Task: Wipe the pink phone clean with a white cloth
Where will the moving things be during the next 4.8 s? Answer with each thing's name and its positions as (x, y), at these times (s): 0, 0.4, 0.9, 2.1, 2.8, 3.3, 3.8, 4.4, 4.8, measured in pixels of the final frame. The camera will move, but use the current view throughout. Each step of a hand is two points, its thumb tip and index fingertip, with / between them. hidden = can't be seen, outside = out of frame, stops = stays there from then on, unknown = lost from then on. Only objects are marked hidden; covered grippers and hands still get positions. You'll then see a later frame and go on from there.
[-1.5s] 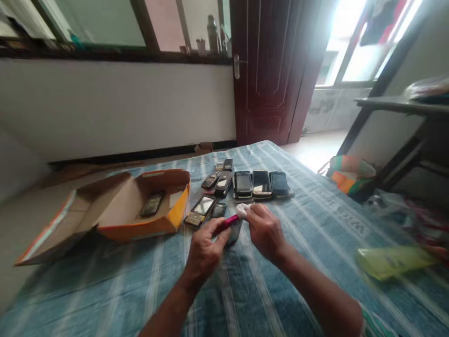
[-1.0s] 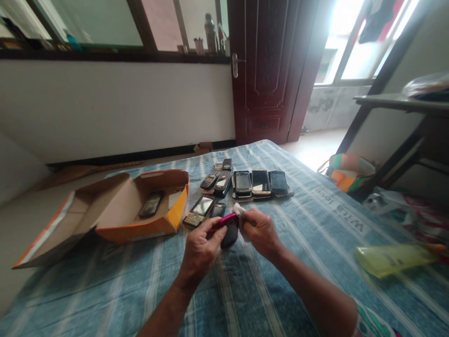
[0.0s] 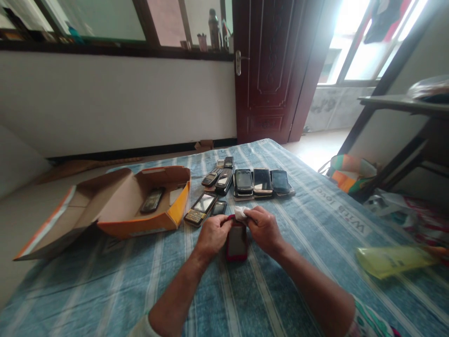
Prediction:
white cloth: (240, 213) (241, 216) (241, 220) (239, 229) (246, 233) (241, 229) (251, 234) (243, 229) (240, 227)
left hand: (235, 220)/(238, 222) (234, 220)/(237, 225) (248, 246)/(236, 216) (238, 252)/(236, 217) stops
right hand: (249, 217)/(241, 218) (249, 221)/(244, 225) (248, 229)/(247, 234) (245, 233)/(244, 238) (252, 241)/(251, 245) (247, 235)/(246, 236) (259, 245)/(257, 252) (251, 239)/(243, 240) (247, 233)/(246, 236)

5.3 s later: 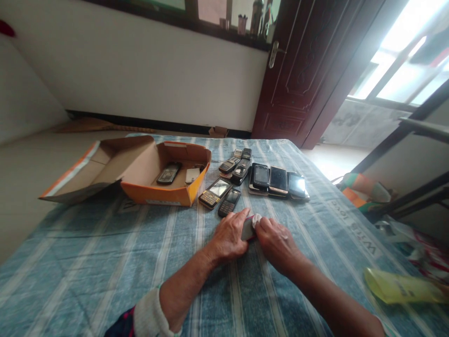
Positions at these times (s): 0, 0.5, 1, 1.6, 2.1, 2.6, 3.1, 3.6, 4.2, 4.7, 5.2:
left hand: (246, 240)/(251, 210) (244, 244)/(249, 211) (244, 243)/(248, 210) (244, 243)/(249, 211) (244, 242)/(249, 210) (245, 239)/(251, 211) (244, 240)/(249, 210) (245, 240)/(252, 209) (246, 238)/(250, 208) (248, 242)/(249, 209) (242, 246)/(236, 213)
right hand: (263, 232)/(257, 233) (259, 222)/(256, 228) (259, 221)/(255, 227) (259, 219)/(257, 226) (258, 220)/(256, 225) (263, 235)/(259, 239) (256, 221)/(253, 226) (269, 227)/(263, 232) (268, 228)/(262, 231) (263, 225)/(257, 228) (241, 231)/(240, 234)

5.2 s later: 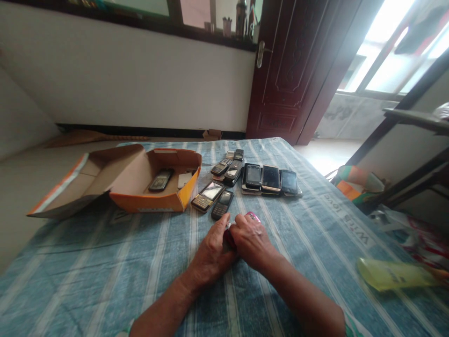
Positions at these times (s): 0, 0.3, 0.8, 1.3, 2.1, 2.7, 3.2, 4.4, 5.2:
pink phone: (235, 233) (238, 233) (243, 229) (237, 228) (237, 217) (238, 217) (234, 222) (246, 210) (228, 224)
white cloth: hidden hidden (258, 212) (246, 211) (228, 222) (229, 219) (246, 204) (252, 207) (233, 208)
left hand: (236, 247)/(229, 215) (234, 249)/(231, 216) (234, 244)/(240, 224) (234, 237)/(235, 217) (225, 234)/(226, 210) (226, 234)/(225, 208) (227, 234)/(227, 208) (245, 209)/(245, 211) (233, 217)/(236, 213)
right hand: (235, 232)/(234, 236) (252, 221)/(249, 225) (261, 210)/(258, 218) (250, 216)/(245, 222) (233, 229)/(230, 238) (235, 227)/(229, 234) (250, 209)/(244, 215) (255, 207)/(248, 210) (236, 220)/(227, 219)

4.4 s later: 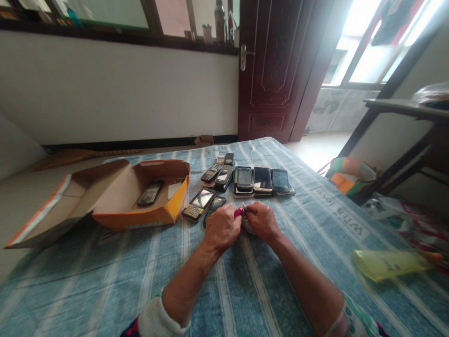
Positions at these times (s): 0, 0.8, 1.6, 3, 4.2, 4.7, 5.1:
pink phone: (239, 215) (218, 233) (221, 226) (232, 235) (220, 246) (223, 247) (228, 243)
white cloth: (245, 212) (221, 217) (232, 209) (241, 220) (224, 240) (225, 233) (226, 247)
left hand: (238, 214)/(238, 217) (222, 226)/(226, 221) (222, 229)/(223, 224) (227, 232)/(227, 234) (218, 256)/(219, 242) stops
right hand: (248, 212)/(241, 215) (224, 230)/(217, 229) (233, 218)/(227, 223) (241, 212)/(240, 223) (226, 254)/(226, 260) (227, 243)/(226, 248) (225, 264)/(224, 266)

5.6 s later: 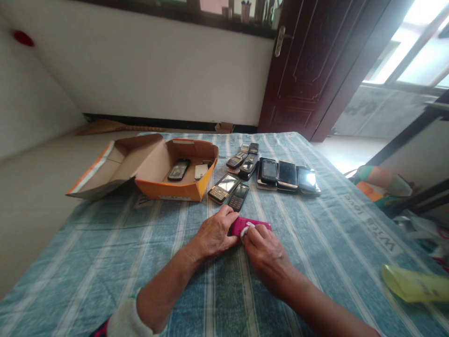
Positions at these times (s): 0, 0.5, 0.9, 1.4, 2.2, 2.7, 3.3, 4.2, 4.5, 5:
pink phone: (249, 227) (248, 230) (243, 228) (252, 228) (250, 222) (250, 223) (250, 224) (249, 218) (248, 213) (243, 210)
white cloth: (246, 229) (259, 213) (245, 222) (270, 212) (247, 223) (258, 215) (262, 213) (244, 216) (247, 214) (241, 206)
left hand: (238, 236)/(241, 223) (239, 239)/(241, 224) (239, 236)/(241, 223) (239, 238)/(240, 222) (242, 233)/(238, 226) (244, 236)/(239, 226) (244, 236)/(240, 225) (243, 227)/(237, 223) (241, 222)/(236, 219) (237, 217)/(234, 216)
right hand: (245, 244)/(243, 246) (263, 221)/(256, 224) (250, 232)/(243, 236) (276, 219)/(266, 222) (248, 235)/(244, 235) (259, 224)/(257, 227) (263, 224)/(259, 226) (246, 226)/(244, 228) (252, 222)/(246, 224) (241, 215)/(240, 219)

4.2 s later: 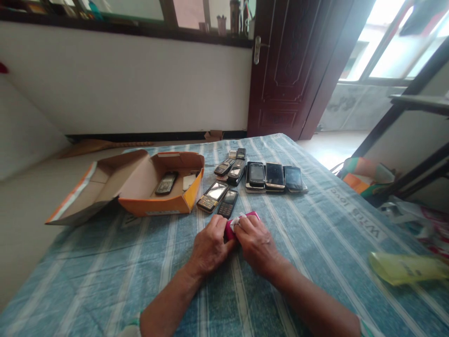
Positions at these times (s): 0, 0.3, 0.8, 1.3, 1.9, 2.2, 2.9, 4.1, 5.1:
pink phone: (240, 225) (239, 219) (234, 217) stops
white cloth: (235, 223) (237, 220) (232, 214) (238, 211) (236, 213) (236, 214) (237, 216) (236, 216) (233, 218)
left hand: (234, 235)/(229, 231) (233, 229)/(228, 227) (228, 225)/(225, 224) (231, 227)/(225, 223) (233, 228)/(226, 225) (234, 227)/(227, 225) (234, 224)/(227, 224) (232, 225)/(226, 227) (230, 229)/(227, 228)
right hand: (237, 233)/(236, 235) (242, 228)/(237, 231) (232, 223)/(232, 227) (240, 219)/(238, 223) (239, 223)/(234, 223) (241, 224)/(234, 223) (241, 226)/(236, 225) (241, 227)/(235, 227) (237, 226)/(234, 232)

